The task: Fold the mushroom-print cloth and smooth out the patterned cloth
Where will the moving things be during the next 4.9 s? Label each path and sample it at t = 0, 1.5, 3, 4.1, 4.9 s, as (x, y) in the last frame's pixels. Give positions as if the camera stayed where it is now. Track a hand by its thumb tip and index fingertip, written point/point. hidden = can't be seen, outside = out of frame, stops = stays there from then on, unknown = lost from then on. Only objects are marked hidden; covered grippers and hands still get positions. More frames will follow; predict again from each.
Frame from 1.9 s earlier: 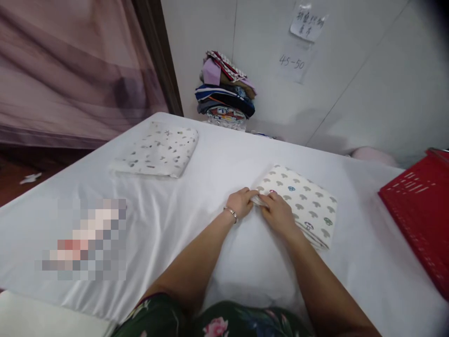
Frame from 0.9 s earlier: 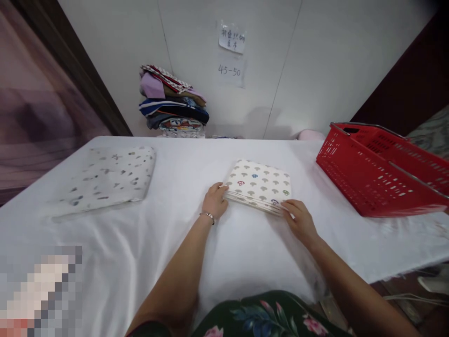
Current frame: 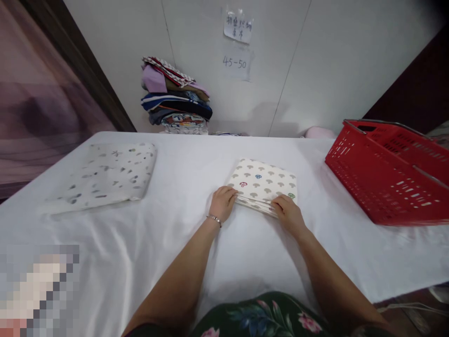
right hand: (275, 203)/(271, 205) (273, 206)/(270, 210) (269, 212)/(266, 211) (292, 225)/(291, 212) (293, 214)/(291, 209)

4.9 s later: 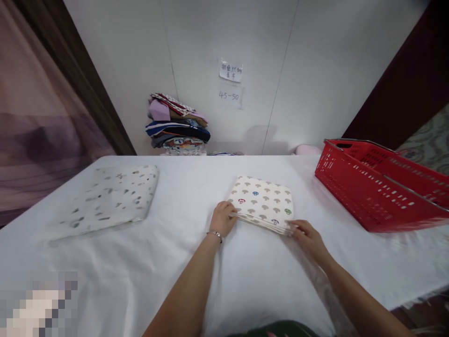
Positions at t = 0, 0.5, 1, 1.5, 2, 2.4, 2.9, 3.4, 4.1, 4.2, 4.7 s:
white mushroom-print cloth: (262, 203) (261, 204) (268, 209) (266, 207) (266, 207) (267, 206) (268, 208) (269, 209) (248, 205) stops
left hand: (235, 216)/(237, 213) (229, 208)/(227, 208) (239, 215)/(235, 222) (241, 218)/(236, 218) (241, 218)/(236, 219) (241, 218)/(235, 219) (240, 217)/(237, 212) (244, 218)/(233, 209) (217, 214)/(212, 206) (218, 214)/(213, 206) (223, 216)/(214, 201)
right hand: (292, 227)/(290, 222) (282, 213)/(281, 218) (291, 212)/(292, 215) (254, 200)/(256, 188) (242, 195)/(244, 184) (236, 198)/(237, 188) (283, 197)/(290, 189) (282, 195)/(282, 195) (266, 193)/(269, 189) unknown

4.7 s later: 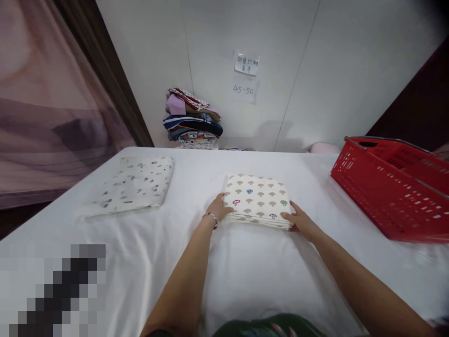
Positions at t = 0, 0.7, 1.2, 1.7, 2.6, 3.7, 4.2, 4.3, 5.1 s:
left hand: (232, 209)/(224, 194) (250, 221)/(244, 203) (240, 222)/(241, 213) (249, 216)/(250, 212) (250, 219)/(250, 216) (248, 220)/(248, 218) (249, 220)/(249, 216) (248, 219)/(248, 217) (244, 222)/(245, 214)
right hand: (281, 212)/(290, 202) (264, 224)/(263, 207) (275, 227)/(270, 214) (265, 218)/(261, 216) (267, 223)/(262, 219) (271, 226)/(264, 221) (273, 222)/(265, 217) stops

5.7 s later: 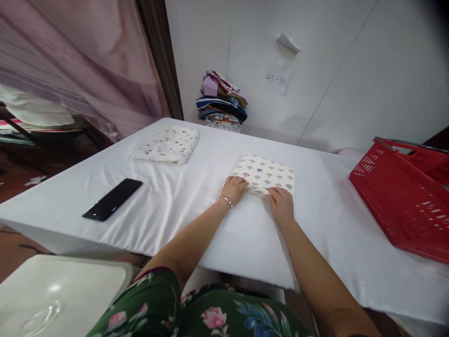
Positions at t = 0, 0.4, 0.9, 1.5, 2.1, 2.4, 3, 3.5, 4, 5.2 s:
white mushroom-print cloth: (265, 176) (263, 176) (262, 176) (261, 176) (260, 179) (262, 176) (261, 180) (263, 178) (263, 178) (274, 181)
left hand: (246, 189)/(249, 186) (247, 188)/(248, 186) (243, 189)/(247, 188) (243, 189)/(244, 189) (240, 183)/(240, 184) (241, 184)/(239, 187) (240, 183)/(239, 186) (234, 177)/(232, 174) (233, 177)/(233, 174) (247, 184)/(247, 182)
right hand: (270, 195)/(267, 190) (269, 197)/(266, 189) (266, 195)/(265, 188) (246, 186)/(246, 177) (245, 163)/(243, 159) (242, 162)/(245, 156) (263, 175)/(264, 170) (289, 191)/(296, 190) (282, 188)/(284, 190) (255, 184)/(257, 176)

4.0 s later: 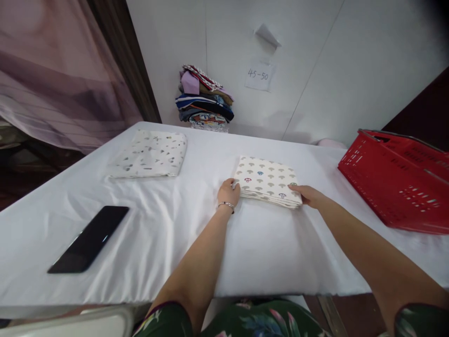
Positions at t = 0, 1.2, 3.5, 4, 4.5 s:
white mushroom-print cloth: (267, 181) (279, 183) (275, 181) (251, 179) (262, 176)
left hand: (237, 184)/(235, 180) (252, 190)/(251, 187) unknown
right hand: (287, 188)/(287, 190) (259, 188)/(258, 178) (304, 180)/(301, 177) (291, 184)/(286, 183) (283, 190)/(281, 192)

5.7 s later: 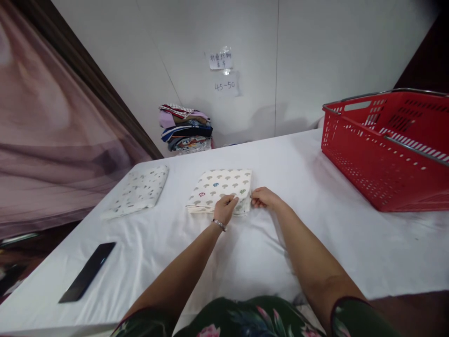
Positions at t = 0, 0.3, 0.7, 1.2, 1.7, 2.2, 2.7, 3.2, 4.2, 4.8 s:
left hand: (237, 198)/(235, 206) (244, 207)/(242, 204) (241, 204)/(240, 206) (250, 194)/(244, 195) (241, 193)/(240, 193) (251, 189)/(242, 191) (242, 189)/(240, 192) (244, 183)/(241, 189) (239, 187)/(234, 180) (237, 184)/(234, 179)
right hand: (250, 197)/(252, 198) (249, 196)/(251, 198) (251, 196)/(252, 197) (250, 194)/(251, 196) (249, 192)/(250, 194) (248, 195)/(248, 195) (248, 190)/(250, 193) (251, 193)/(252, 194) (247, 177)/(248, 181) (249, 175)/(250, 179)

